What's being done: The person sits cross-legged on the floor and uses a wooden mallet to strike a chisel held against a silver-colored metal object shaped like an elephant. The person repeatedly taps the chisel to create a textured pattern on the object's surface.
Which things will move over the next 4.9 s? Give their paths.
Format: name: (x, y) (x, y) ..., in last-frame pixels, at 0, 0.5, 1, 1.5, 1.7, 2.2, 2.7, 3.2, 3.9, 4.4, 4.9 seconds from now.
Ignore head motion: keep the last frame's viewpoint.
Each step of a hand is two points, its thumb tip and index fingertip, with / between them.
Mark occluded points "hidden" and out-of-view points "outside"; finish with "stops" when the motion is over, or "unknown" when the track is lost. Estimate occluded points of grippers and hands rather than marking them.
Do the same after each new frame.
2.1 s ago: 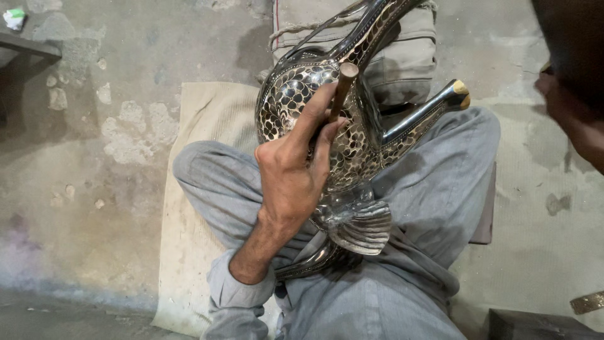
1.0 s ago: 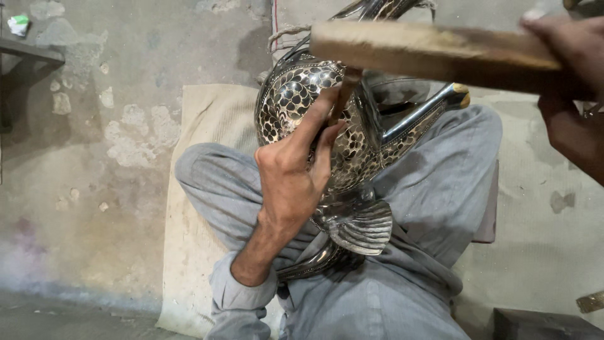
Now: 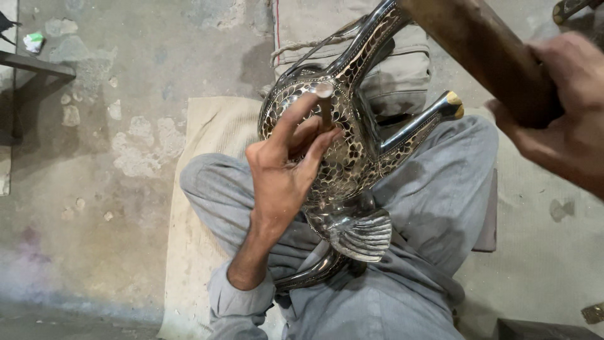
wooden mallet stick: (472, 42) (431, 35) (388, 62) (463, 33) (515, 31) (419, 24) (389, 23) (380, 34) (469, 19) (450, 19) (403, 39)
small metal chisel: (326, 111) (327, 108) (330, 107) (336, 99) (340, 99) (316, 114) (311, 112) (312, 112) (314, 108) (316, 104) (311, 110)
left hand: (331, 133)/(314, 91) (333, 133)/(317, 95) (335, 131)/(319, 93) (334, 131)/(324, 88) (336, 130)/(330, 86) (324, 133)/(305, 95) (322, 132)/(296, 97) (323, 132)/(296, 100) (325, 128)/(301, 95) (327, 125)/(299, 94) (324, 130)/(296, 99)
right hand: (503, 106)/(519, 52) (481, 83)/(485, 15) (479, 66)/(470, 29) (458, 68)/(459, 26) (469, 67)/(468, 19) (478, 67)/(477, 5) (480, 69)/(482, 9) (511, 43)/(476, 2) (529, 55)/(514, 14) (536, 50)/(510, 5) (539, 57)/(531, 27)

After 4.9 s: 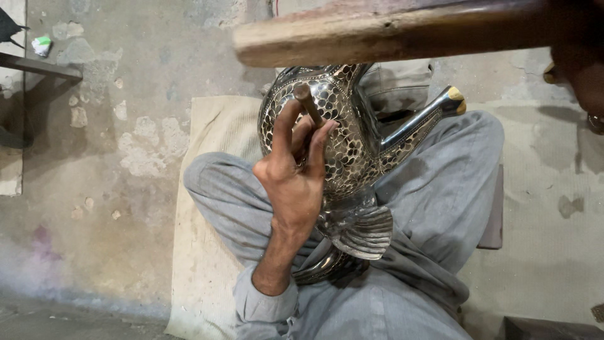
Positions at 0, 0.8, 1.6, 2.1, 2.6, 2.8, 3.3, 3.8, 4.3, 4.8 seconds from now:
wooden mallet stick: (406, 34) (414, 47) (408, 44) (407, 47) (423, 30) (526, 24) (413, 33) (439, 37) (523, 47) (514, 62)
small metal chisel: (311, 108) (316, 105) (318, 99) (321, 99) (322, 98) (323, 97) (312, 114) (347, 117) (353, 116) (368, 118)
left hand: (326, 127)/(297, 97) (329, 124)/(299, 93) (330, 124)/(303, 91) (332, 123)/(304, 92) (333, 123)/(307, 90) (331, 125)/(309, 93) (322, 126)/(300, 95) (341, 144)/(339, 102) (345, 143)/(345, 99) (349, 144)/(361, 102)
right hand: (547, 50)/(539, 18) (533, 48)/(531, 35) (512, 52)/(517, 56) (520, 63)/(517, 39) (517, 62)/(498, 25) (517, 63)/(493, 20) (497, 71)/(482, 7) (499, 90)/(505, 50) (485, 98)/(496, 66) (481, 115)/(495, 92)

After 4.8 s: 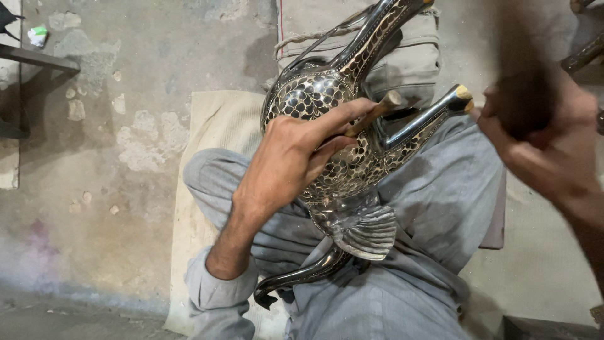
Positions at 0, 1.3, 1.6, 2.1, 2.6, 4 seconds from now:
wooden mallet stick: (521, 61) (462, 51) (419, 70) (450, 12) (473, 13) (437, 44)
small metal chisel: (372, 116) (326, 103) (330, 106) (331, 101) (332, 101) (342, 101)
left hand: (352, 142)/(365, 99) (332, 130)/(314, 86) (335, 129)/(315, 88) (339, 127)/(316, 87) (339, 126)/(316, 86) (342, 130)/(326, 91)
right hand: (486, 114)/(500, 91) (476, 130)/(502, 67) (493, 111)/(479, 52) (514, 68)/outside (507, 63)/outside (520, 80)/(515, 46)

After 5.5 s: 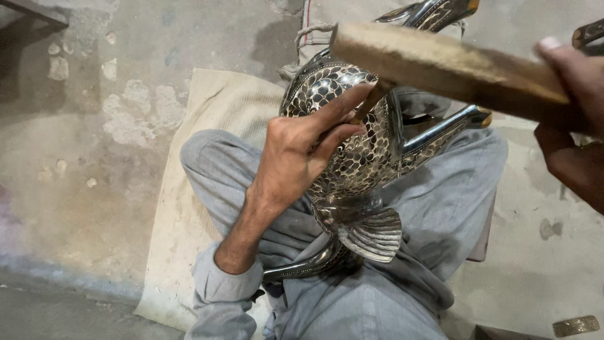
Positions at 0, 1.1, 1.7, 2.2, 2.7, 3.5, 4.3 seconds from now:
wooden mallet stick: (458, 74) (426, 46) (439, 92) (471, 91) (495, 100) (571, 134) (556, 142)
small metal chisel: (369, 104) (347, 93) (382, 106) (398, 110) (400, 110) (402, 119) (402, 124)
left hand: (358, 129)/(365, 87) (351, 128)/(335, 82) (357, 129)/(378, 94) (369, 128)/(400, 95) (371, 130)/(403, 93) (366, 140)/(402, 102) (368, 140)/(407, 111)
right hand: (537, 125)/(533, 62) (530, 106)/(515, 32) (494, 148)/(495, 85) (504, 158)/(525, 102) (528, 158)/(559, 108) (504, 160)/(537, 124) (499, 171)/(545, 132)

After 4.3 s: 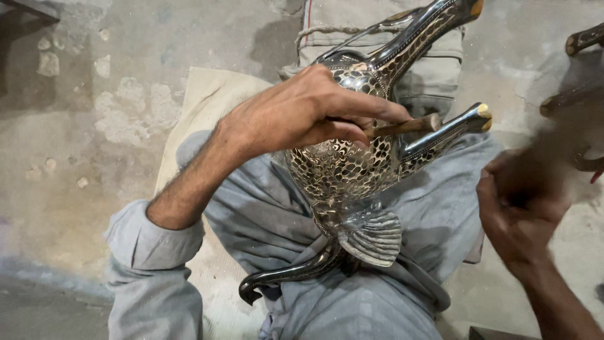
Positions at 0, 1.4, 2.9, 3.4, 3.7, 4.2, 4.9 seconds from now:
wooden mallet stick: (552, 146) (559, 184) (523, 164) (558, 163) (548, 190) (461, 137) (491, 170)
right hand: (495, 175)/(542, 136) (489, 188)/(505, 180) (480, 174)/(509, 150) (483, 173)/(519, 137) (482, 177)/(511, 159) (460, 182)/(483, 152) (467, 175)/(486, 170)

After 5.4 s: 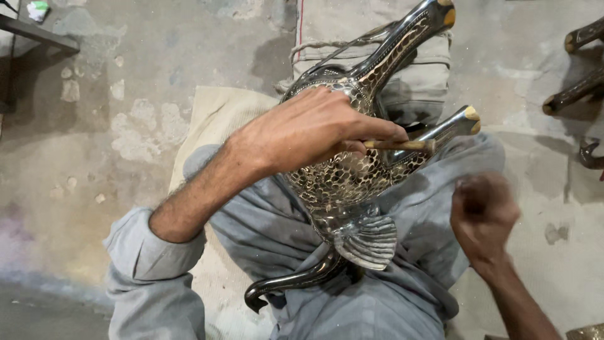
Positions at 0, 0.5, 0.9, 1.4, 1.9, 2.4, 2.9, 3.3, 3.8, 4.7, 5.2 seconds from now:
wooden mallet stick: (481, 189) (474, 119) (486, 132) (498, 163) (494, 166) (494, 166) (474, 141) (550, 165) (546, 139) (466, 140) (425, 88)
small metal chisel: (398, 145) (396, 121) (394, 119) (397, 120) (399, 119) (403, 121) (403, 123) (401, 125) (402, 127) (372, 97) (334, 100)
left hand: (357, 143)/(404, 131) (364, 139)/(393, 107) (363, 139)/(393, 104) (362, 142)/(392, 107) (367, 143)/(396, 108) (372, 144)/(401, 110) (373, 144)/(400, 112) (371, 146)/(402, 114) (370, 147)/(402, 117) (358, 123)/(376, 90) (339, 128)/(322, 85)
right hand: (463, 187)/(487, 179) (469, 183)/(507, 148) (494, 170)/(527, 137) (481, 178)/(508, 157) (475, 181)/(503, 158) (477, 188)/(502, 158) (478, 187)/(499, 168) (478, 189)/(497, 165) (479, 191)/(501, 167) (481, 192)/(498, 151) (491, 130)/(478, 79)

